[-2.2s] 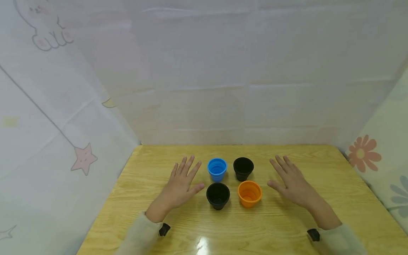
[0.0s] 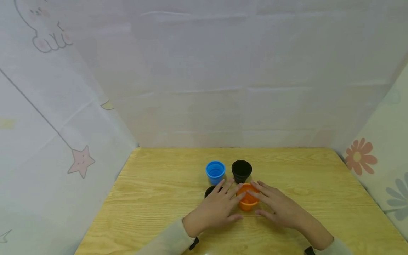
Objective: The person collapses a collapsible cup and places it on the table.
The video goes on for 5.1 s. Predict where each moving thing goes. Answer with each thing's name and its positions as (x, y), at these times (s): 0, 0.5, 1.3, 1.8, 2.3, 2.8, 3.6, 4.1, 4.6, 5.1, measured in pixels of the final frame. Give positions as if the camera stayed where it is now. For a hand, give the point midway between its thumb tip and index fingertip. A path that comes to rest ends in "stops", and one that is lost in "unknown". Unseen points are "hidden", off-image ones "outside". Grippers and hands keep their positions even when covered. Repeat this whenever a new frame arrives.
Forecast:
left hand: (239, 205) (236, 200) (238, 192) (238, 193) (236, 193) (237, 194) (237, 190) (238, 190) (238, 193) (238, 196)
right hand: (247, 203) (248, 199) (247, 191) (247, 193) (247, 193) (247, 191) (246, 190) (249, 190) (247, 200) (243, 197)

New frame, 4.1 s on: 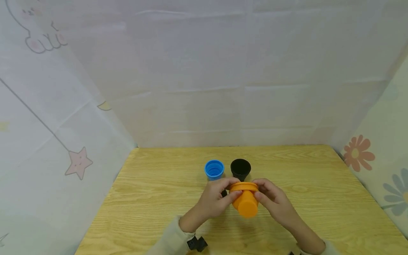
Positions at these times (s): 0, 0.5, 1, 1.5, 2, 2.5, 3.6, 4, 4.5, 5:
orange collapsible cup: (245, 198) (244, 204) (244, 203) (243, 202) (243, 197) (244, 196) (245, 193) (245, 193) (245, 193) (240, 183)
left hand: (236, 190) (236, 193) (237, 196) (235, 196) (235, 190) (238, 192) (239, 188) (239, 188) (238, 187) (230, 177)
right hand: (247, 189) (246, 199) (242, 196) (241, 196) (243, 191) (242, 190) (243, 189) (243, 188) (243, 187) (246, 182)

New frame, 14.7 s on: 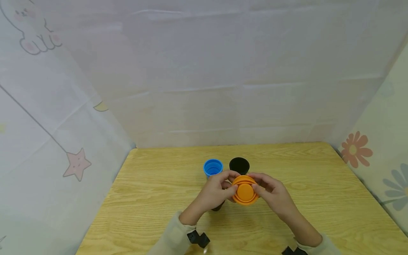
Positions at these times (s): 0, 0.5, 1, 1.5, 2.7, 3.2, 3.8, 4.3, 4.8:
orange collapsible cup: (245, 191) (244, 189) (245, 189) (245, 190) (243, 183) (248, 188) (250, 188) stops
left hand: (235, 183) (237, 184) (237, 184) (237, 184) (236, 182) (238, 191) (238, 190) (237, 181) (240, 183)
right hand: (245, 180) (246, 180) (245, 181) (246, 182) (250, 175) (246, 179) (249, 180) (252, 178) (254, 178)

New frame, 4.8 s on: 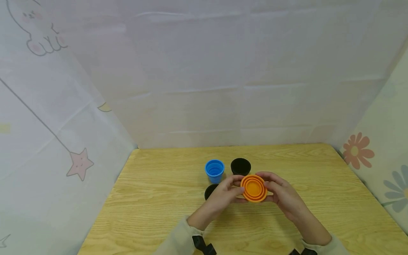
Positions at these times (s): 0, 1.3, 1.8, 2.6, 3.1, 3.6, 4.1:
orange collapsible cup: (254, 188) (262, 193) (262, 195) (262, 198) stops
left hand: (241, 183) (249, 188) (249, 190) (250, 194) (250, 197) stops
right hand: (254, 178) (261, 184) (260, 186) (260, 188) (261, 189) (262, 191) (263, 186)

